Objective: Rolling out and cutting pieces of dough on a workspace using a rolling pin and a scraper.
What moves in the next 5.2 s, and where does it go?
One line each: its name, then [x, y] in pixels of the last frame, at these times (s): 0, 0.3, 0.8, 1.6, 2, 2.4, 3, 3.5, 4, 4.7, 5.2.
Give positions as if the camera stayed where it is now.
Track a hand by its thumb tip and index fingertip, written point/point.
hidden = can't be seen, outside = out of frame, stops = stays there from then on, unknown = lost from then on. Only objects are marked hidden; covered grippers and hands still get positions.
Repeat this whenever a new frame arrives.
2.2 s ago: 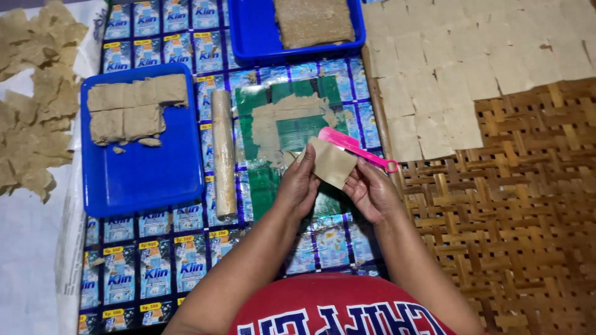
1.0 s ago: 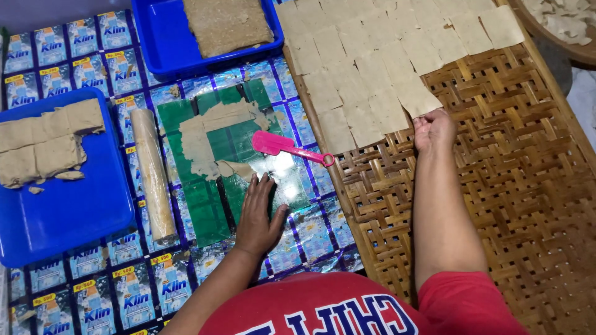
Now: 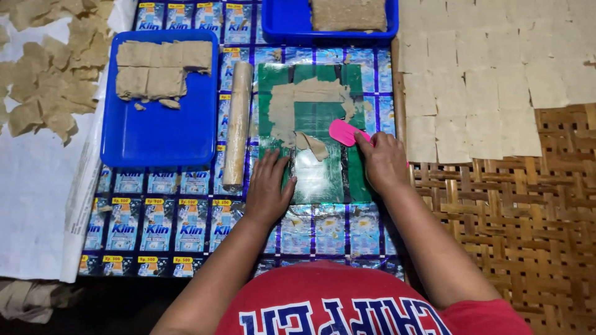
pink plastic scraper: [359, 139] [333, 164] [297, 139] [354, 117] [318, 117] [202, 137] [183, 95] [148, 110] [280, 88] [324, 82] [324, 95]
thick dough block: [165, 82] [165, 82] [165, 82] [165, 82] [165, 82] [165, 82] [165, 82] [146, 88] [241, 82] [305, 80] [305, 84]
ragged dough scraps: [307, 95] [307, 95] [309, 102] [321, 95] [313, 99] [326, 91] [326, 91] [326, 91] [326, 91] [317, 98] [311, 103]
left hand: [294, 178]/[289, 158] [290, 183]/[277, 157] [288, 183]/[272, 157] [284, 184]/[270, 159] [265, 190]/[265, 167] [161, 146]/[145, 125] [158, 138]/[133, 103] [138, 87]/[129, 85] [227, 83]/[216, 67] [281, 87]/[294, 58] [285, 108]/[281, 77]
right hand: [371, 150]/[357, 136] [350, 169]/[332, 160] [309, 146]/[294, 134] [353, 131]/[353, 122] [325, 134]/[325, 116] [204, 138]/[203, 135] [188, 104]/[184, 103] [166, 124]/[164, 113] [273, 97]/[271, 93] [316, 91]/[319, 83] [320, 104]/[324, 102]

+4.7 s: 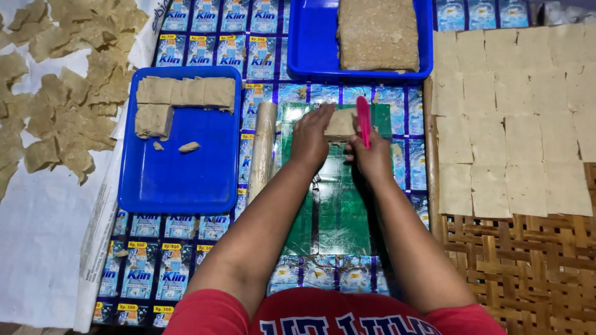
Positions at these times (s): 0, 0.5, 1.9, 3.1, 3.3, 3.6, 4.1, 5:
pink plastic scraper: [365, 130] [363, 141] [353, 149] [354, 219] [356, 227] stops
rolling pin: [262, 158] [262, 158] [262, 158] [318, 148] [336, 148] [335, 138] [333, 145] [331, 152]
ragged dough scraps: [352, 139] [346, 145] hidden [351, 154] hidden hidden hidden hidden
left hand: [318, 134]/[332, 104] [322, 157]/[319, 125] [315, 164]/[338, 129] [290, 182]/[287, 146] [316, 164]/[325, 134] [320, 140]/[310, 124] [300, 127]/[297, 130] [298, 138]/[291, 109]
right hand: [355, 137]/[357, 128] [358, 149]/[361, 146] [365, 159]/[352, 131] [353, 217]/[358, 194] [369, 136]/[375, 125] [363, 120]/[368, 124] [360, 125]/[367, 132] [357, 131]/[373, 104]

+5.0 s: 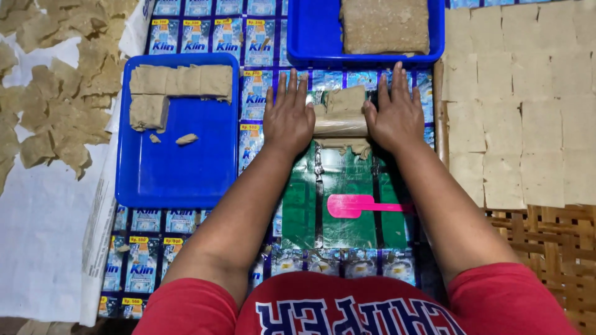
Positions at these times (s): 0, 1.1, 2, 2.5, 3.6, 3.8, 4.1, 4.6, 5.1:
rolling pin: [341, 126] [341, 130] [295, 112] [302, 119] [337, 143] [337, 125] [333, 129] [335, 156] [334, 121]
left hand: [309, 109]/[302, 79] [319, 126]/[307, 99] [262, 148]/[249, 120] [264, 151]/[255, 123] [313, 146]/[302, 116] [309, 100]/[299, 74] [305, 114]/[297, 91] [305, 179]/[300, 148] [305, 93]/[292, 62]
right hand: [368, 103]/[385, 76] [366, 114]/[378, 84] [330, 167]/[322, 158] [350, 152]/[352, 127] [366, 131]/[377, 108] [365, 97]/[373, 66] [358, 110]/[369, 81] [361, 167]/[382, 134] [355, 89]/[367, 57]

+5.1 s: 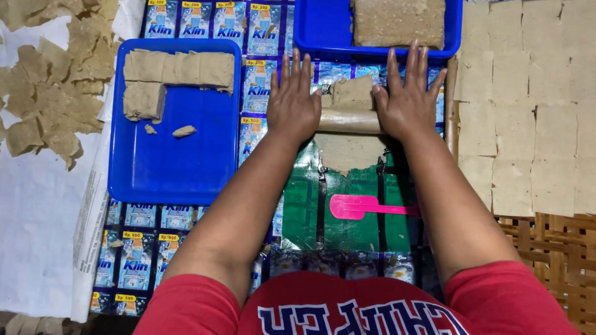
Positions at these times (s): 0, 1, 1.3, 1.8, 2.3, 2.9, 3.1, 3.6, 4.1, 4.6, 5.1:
pink plastic scraper: [371, 207] [371, 207] [371, 207] [371, 207] [371, 207] [371, 207] [371, 207] [366, 207] [358, 182] [398, 191] [394, 214]
rolling pin: [349, 121] [347, 164] [346, 149] [348, 127] [348, 157] [350, 149] [352, 127] [353, 135] stops
small dough trimming: hidden hidden hidden hidden hidden hidden hidden [348, 184] [348, 184] [365, 205] [386, 176]
left hand: [319, 90]/[306, 54] [309, 191]/[307, 161] [318, 153]/[307, 122] [310, 100]/[302, 64] [309, 163]/[309, 137] [323, 147]/[314, 118] [322, 102]/[312, 81] [332, 148]/[312, 87] [322, 150]/[306, 109] [357, 220]/[360, 194] [381, 178]/[384, 168]
right hand: [376, 87]/[392, 50] [382, 182]/[400, 151] [376, 144]/[399, 114] [374, 90]/[397, 53] [381, 156]/[398, 127] [376, 137]/[400, 106] [378, 100]/[397, 68] [377, 216]/[374, 199] [366, 183]/[366, 179] [402, 197]/[406, 192] [399, 224]/[403, 217]

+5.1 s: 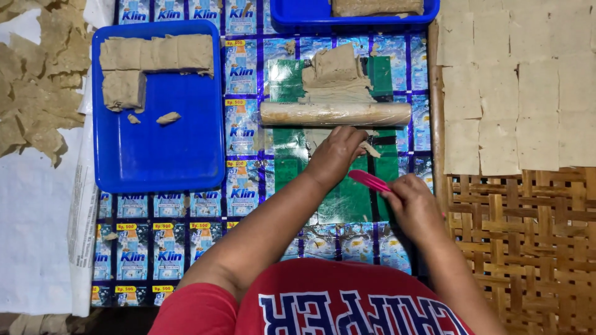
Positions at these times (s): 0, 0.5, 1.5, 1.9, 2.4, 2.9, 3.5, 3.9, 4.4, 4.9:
pink plastic scraper: [377, 184] [367, 196] [367, 196] [367, 196] [367, 196] [367, 196] [359, 202] [357, 175] [384, 143] [368, 142]
rolling pin: [335, 114] [334, 118] [332, 133] [328, 101] [335, 144] [329, 119] [318, 129] [252, 110] stops
left hand: [363, 151]/[364, 141] [304, 133]/[302, 104] [302, 131]/[292, 99] [290, 63]/[271, 28] [300, 161]/[290, 131] [302, 104]/[284, 74] [291, 160]/[275, 134] [263, 160]/[248, 139] stops
right hand: [384, 194]/[387, 188] [374, 128]/[363, 102] [357, 128]/[381, 91] [349, 53]/[367, 17] [361, 156]/[387, 119] [354, 97]/[372, 65] [358, 215]/[365, 190] [374, 189]/[365, 173] [391, 144]/[390, 140] [368, 147]/[372, 142]

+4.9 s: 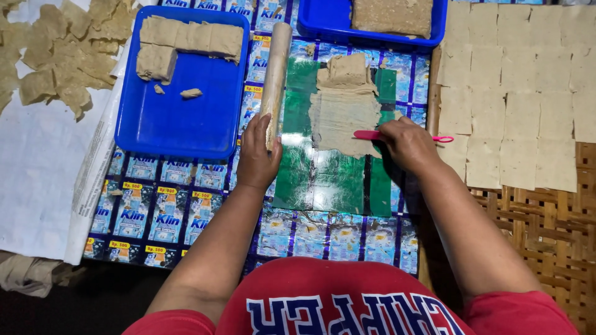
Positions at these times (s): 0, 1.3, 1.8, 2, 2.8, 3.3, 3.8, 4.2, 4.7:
pink plastic scraper: [380, 136] [409, 122] [398, 109] [388, 107] [339, 103] [383, 153] [372, 150] [373, 126] [329, 141]
right hand: [379, 140]/[383, 136] [412, 121]/[413, 119] [401, 115]/[403, 111] [392, 112]/[393, 108] [342, 106]/[343, 104] [383, 154]/[391, 159] [370, 153]/[380, 156] [370, 132]/[380, 135] [329, 144]/[337, 146]

